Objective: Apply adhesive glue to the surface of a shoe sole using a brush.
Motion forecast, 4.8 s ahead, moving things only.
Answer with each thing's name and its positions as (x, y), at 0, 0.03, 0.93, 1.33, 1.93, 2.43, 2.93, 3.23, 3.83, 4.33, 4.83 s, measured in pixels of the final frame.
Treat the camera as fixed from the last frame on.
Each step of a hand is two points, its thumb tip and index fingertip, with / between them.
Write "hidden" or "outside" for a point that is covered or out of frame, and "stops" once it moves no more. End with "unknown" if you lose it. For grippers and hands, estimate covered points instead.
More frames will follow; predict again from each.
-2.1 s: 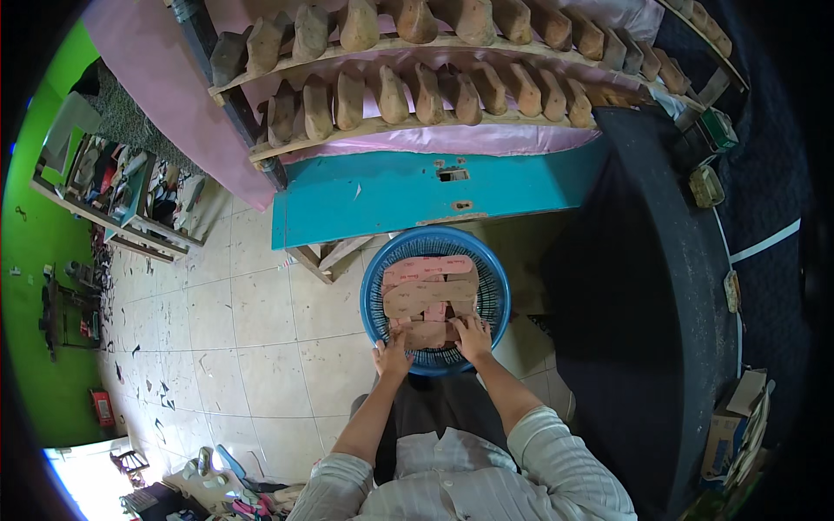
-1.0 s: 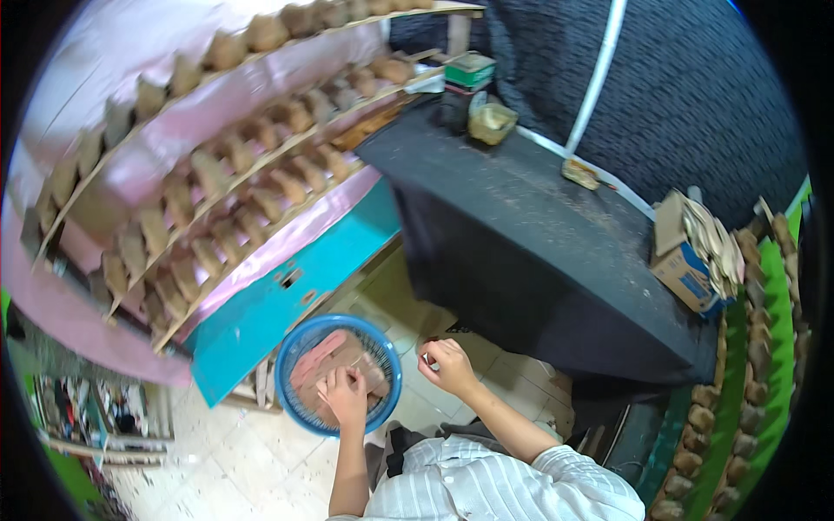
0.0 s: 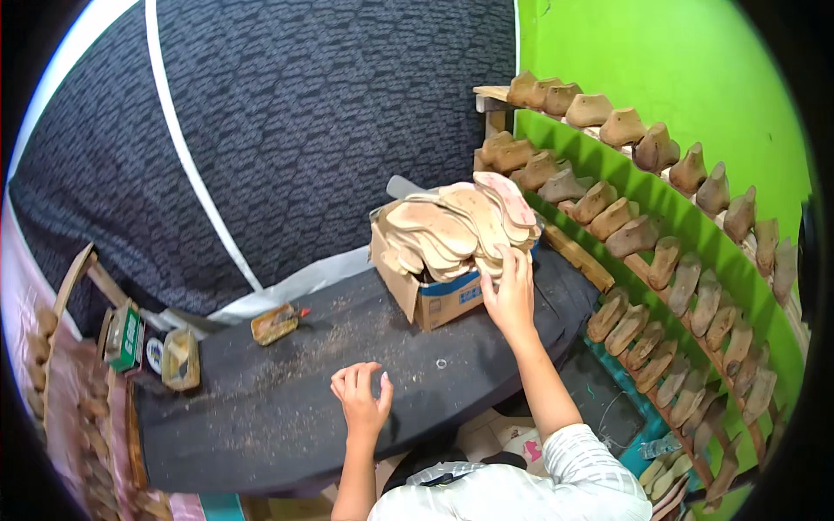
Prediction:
tan shoe sole: (490, 237) (490, 231) (357, 260) (277, 391) (251, 400) (266, 392) (266, 389) (265, 390) (267, 391) (262, 392) (257, 391)
red-handled glue brush: (289, 319) (289, 319) (289, 319) (289, 319) (289, 319) (297, 311) (279, 307) (247, 349) (240, 364) (243, 375) (248, 387)
left hand: (382, 383)/(376, 373) (383, 376)/(378, 366) (333, 359)/(322, 338) (252, 409)/(270, 367) (224, 407)/(251, 380) (240, 394)/(266, 372) (241, 394)/(269, 372) (242, 397)/(270, 375) (243, 400)/(270, 377) (241, 404)/(263, 381) (238, 405)/(263, 382)
right hand: (484, 279)/(495, 253) (485, 269)/(497, 242) (405, 322)/(405, 287) (338, 427)/(317, 402) (309, 328)/(312, 309) (309, 314)/(307, 300) (295, 312)/(285, 303) (269, 355)/(254, 346) (253, 380)/(245, 370) (256, 389)/(244, 380) (262, 396)/(249, 387)

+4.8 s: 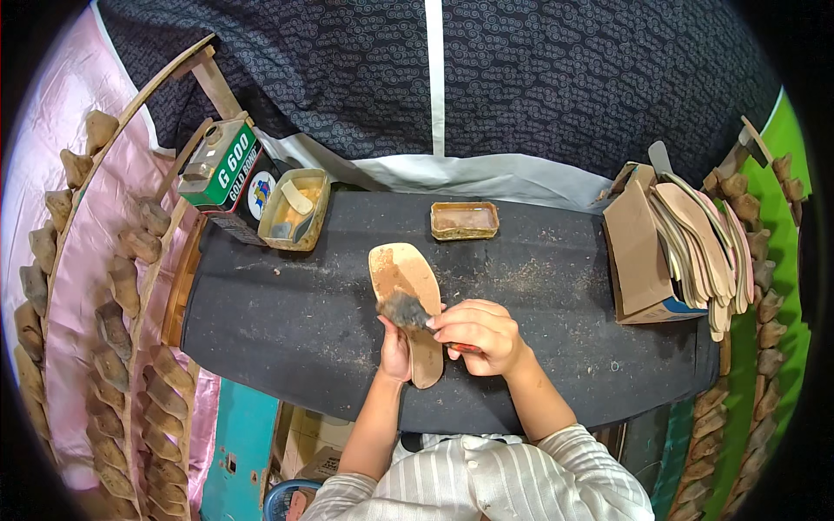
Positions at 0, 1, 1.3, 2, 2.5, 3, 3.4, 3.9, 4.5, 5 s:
tan shoe sole: (410, 310) (400, 311) (394, 298) (425, 277) (407, 275) (408, 273) (411, 274) (449, 286) stops
red-handled glue brush: (429, 324) (419, 319) (433, 331) (444, 295) (450, 318) (452, 318) (467, 314) (490, 263) (498, 274) (500, 265)
left hand: (369, 316)/(426, 302) (359, 313)/(412, 290) (351, 302)/(412, 278) (391, 267)/(440, 252) (377, 268)/(428, 251) (375, 271)/(423, 251) (376, 271)/(425, 251) (417, 283)/(465, 276) (413, 281)/(462, 273) (412, 280)/(459, 272)
right hand: (443, 344)/(440, 333) (440, 352)/(430, 342) (455, 356)/(446, 347) (471, 327)/(460, 318) (474, 341)/(459, 333) (476, 341)/(461, 333) (491, 331)/(479, 321) (500, 306)/(502, 293) (508, 306)/(513, 294) (510, 300)/(512, 286)

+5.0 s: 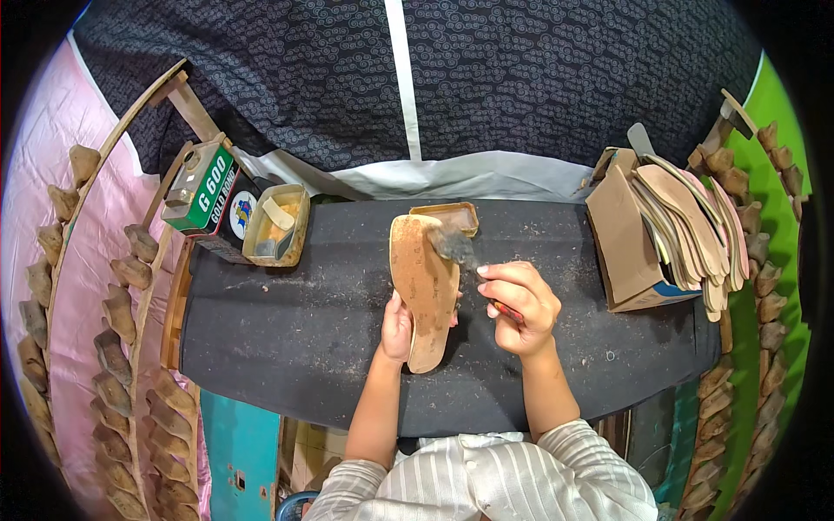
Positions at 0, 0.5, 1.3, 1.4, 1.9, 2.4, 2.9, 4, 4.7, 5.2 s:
tan shoe sole: (425, 289) (420, 287) (388, 281) (389, 281) (407, 286) (431, 290) (417, 289) (390, 283) (372, 284) (371, 283)
red-handled glue brush: (474, 266) (480, 274) (470, 222) (469, 221) (469, 239) (491, 258) (474, 257) (440, 299) (431, 310) (433, 307)
left hand: (392, 287)/(440, 275) (390, 286)/(436, 272) (353, 282)/(398, 257) (354, 282)/(398, 258) (373, 286)/(420, 266) (397, 292)/(443, 278) (384, 287)/(431, 273) (356, 283)/(392, 259) (340, 286)/(365, 255) (339, 286)/(364, 254)
right hand: (489, 300)/(487, 286) (492, 300)/(493, 284) (483, 229)/(474, 214) (482, 229)/(471, 215) (487, 261)/(487, 246) (504, 284)/(510, 270) (491, 294)/(491, 278) (451, 327)/(446, 311) (447, 329)/(435, 319) (455, 316)/(440, 303)

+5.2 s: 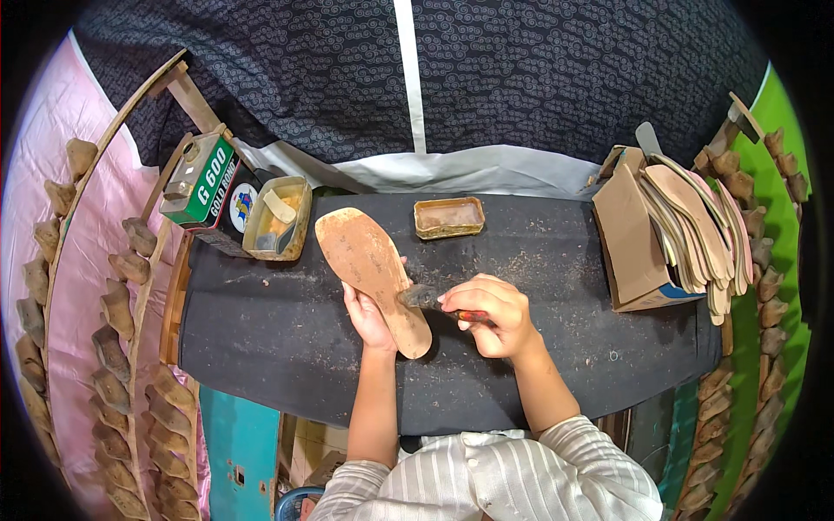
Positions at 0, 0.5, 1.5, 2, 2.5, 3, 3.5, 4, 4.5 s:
tan shoe sole: (375, 279) (371, 278) (380, 271) (383, 270) (381, 271) (368, 272) (356, 272) stops
red-handled glue brush: (440, 305) (443, 304) (471, 219) (441, 284) (436, 304) (425, 319) (414, 329) (422, 342) (427, 352)
left hand: (342, 281)/(368, 249) (335, 280)/(369, 247) (345, 275)/(387, 245) (347, 277)/(392, 254) (346, 278)/(378, 252) (338, 283)/(377, 259) (325, 287)/(361, 253) stops
right hand: (462, 314)/(447, 301) (475, 310)/(461, 300) (497, 236)/(483, 222) (469, 300)/(454, 288) (459, 323)/(447, 311) (448, 345)/(435, 333) (442, 359)/(429, 351) (448, 363)/(432, 357) (455, 368)/(439, 363)

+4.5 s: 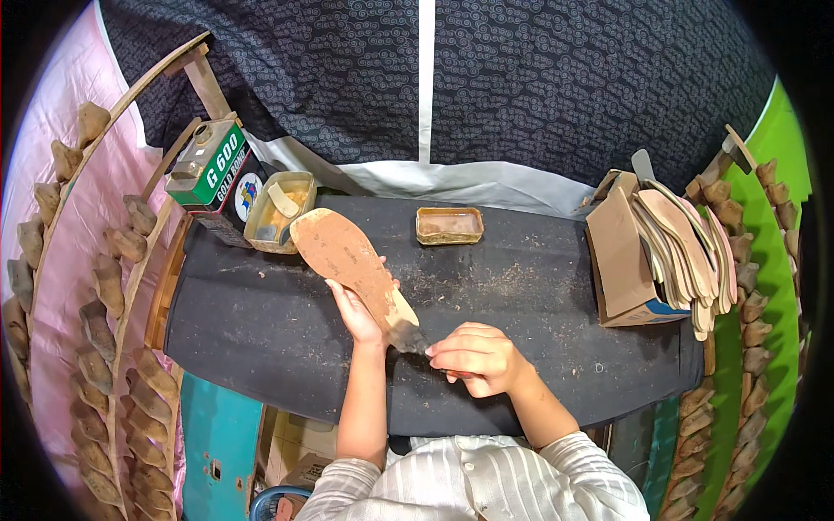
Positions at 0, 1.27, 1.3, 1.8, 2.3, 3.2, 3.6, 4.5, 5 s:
red-handled glue brush: (426, 349) (469, 298) (474, 279) (474, 222) (472, 246) (444, 327) (436, 337) (428, 350) (437, 349)
right hand: (451, 367)/(438, 360) (493, 317)/(482, 308) (497, 297)/(487, 286) (486, 226)/(476, 214) (495, 270)/(478, 253) (468, 341)/(455, 334) (460, 354)/(448, 347) (452, 366)/(442, 361) (464, 366)/(448, 360)

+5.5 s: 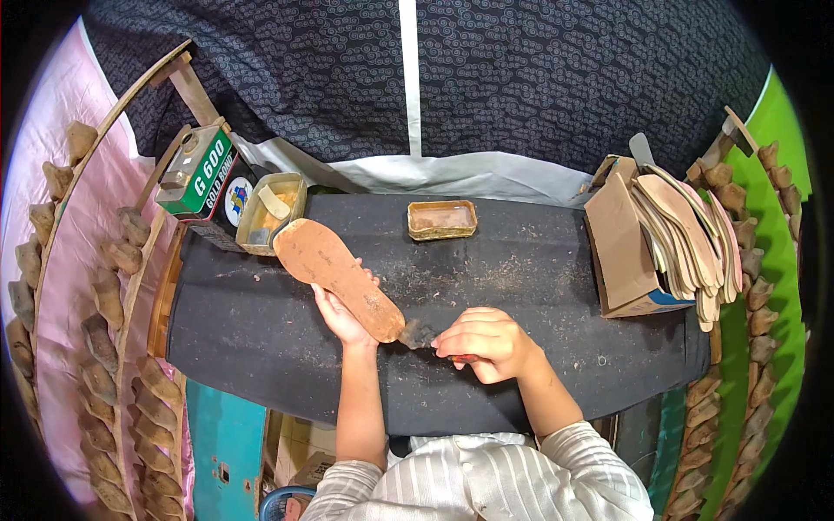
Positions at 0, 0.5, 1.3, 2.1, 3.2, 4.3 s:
tan shoe sole: (339, 276) (341, 275) (412, 275) (405, 273) (403, 272) (377, 270)
red-handled glue brush: (435, 343) (429, 353) (438, 268) (461, 253) (448, 248) (446, 225)
left hand: (311, 285)/(339, 256) (311, 286)/(344, 256) (386, 294)/(406, 262) (385, 298)/(398, 262) (383, 297)/(396, 262) (346, 288)/(391, 266)
right hand: (460, 355)/(446, 351) (454, 362)/(439, 360) (465, 307)/(456, 298) (475, 293)/(475, 276) (463, 293)/(456, 277) (451, 237)/(451, 226)

